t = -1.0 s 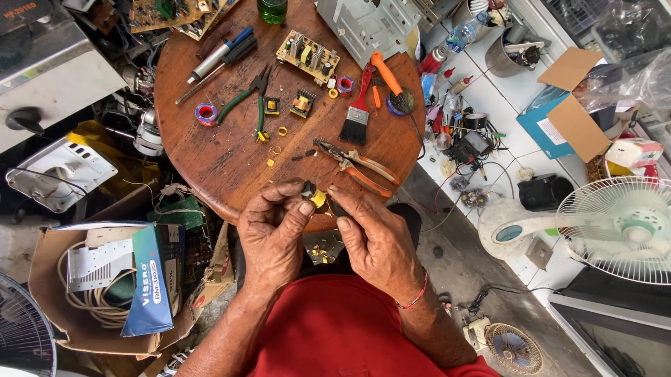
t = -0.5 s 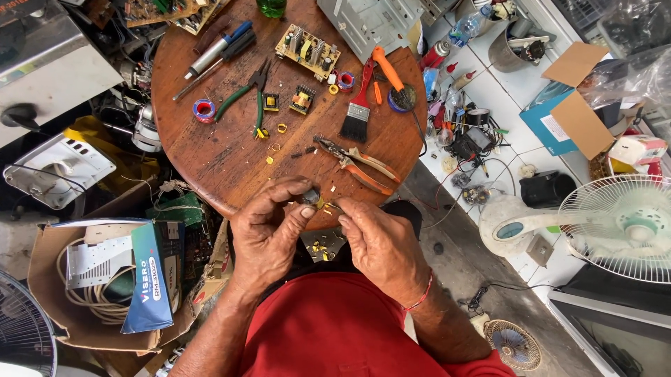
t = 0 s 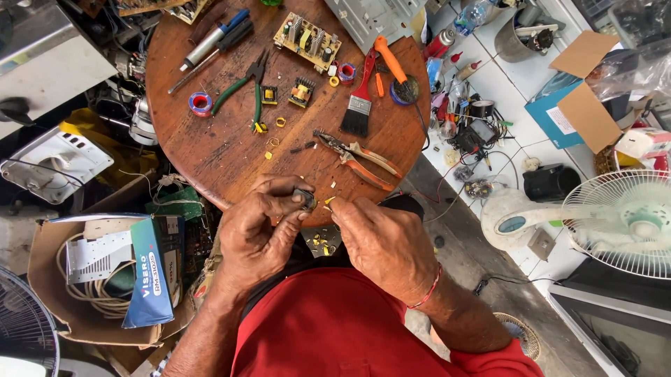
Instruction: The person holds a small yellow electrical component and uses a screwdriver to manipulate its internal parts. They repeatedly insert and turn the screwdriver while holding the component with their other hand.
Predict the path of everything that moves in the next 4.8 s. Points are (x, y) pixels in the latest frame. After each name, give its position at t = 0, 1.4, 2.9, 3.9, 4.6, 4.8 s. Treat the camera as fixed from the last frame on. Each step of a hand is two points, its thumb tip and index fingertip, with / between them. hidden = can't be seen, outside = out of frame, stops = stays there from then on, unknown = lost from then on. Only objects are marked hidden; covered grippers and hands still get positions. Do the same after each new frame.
thin flat metal blade tool: hidden (330, 219) (375, 235) (369, 206) (355, 211) (348, 215)
left hand: (306, 208)/(303, 203) (305, 215)/(298, 213) (315, 207)/(301, 204) (310, 208)/(301, 193) (311, 206)/(297, 186) (309, 201)/(299, 178)
right hand: (341, 214)/(327, 204) (327, 232)/(328, 188) (346, 248)/(341, 194) (333, 199)/(331, 171) (324, 200)/(323, 189) (322, 204)/(321, 196)

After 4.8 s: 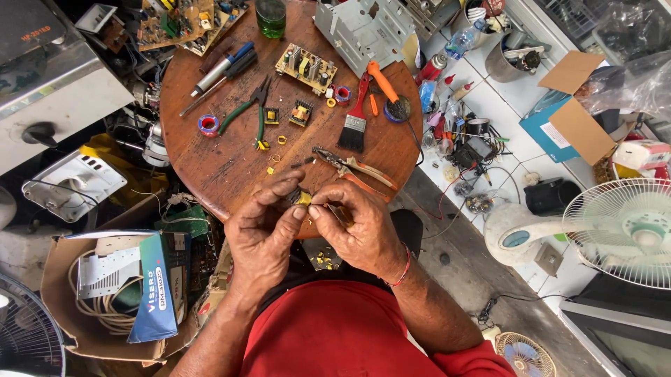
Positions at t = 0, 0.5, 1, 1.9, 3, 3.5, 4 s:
small yellow and black transformer: (300, 197) (295, 195) (293, 204) (292, 208) (292, 208) (309, 212) (310, 210)
thin flat metal blade tool: (339, 216) (330, 224) (313, 215) (323, 218) (343, 220) (336, 202) (341, 200)
left hand: (303, 204)/(293, 182) (299, 206)/(284, 183) (301, 216)/(283, 198) (295, 219)/(277, 202) (299, 217)/(279, 204) (308, 219)/(309, 220) (310, 218)/(315, 224)
right hand: (314, 206)/(313, 199) (328, 233)/(334, 187) (319, 229)/(306, 196) (329, 231)/(318, 197) (322, 217)/(319, 203) (319, 207)/(321, 204) (317, 210)/(322, 213)

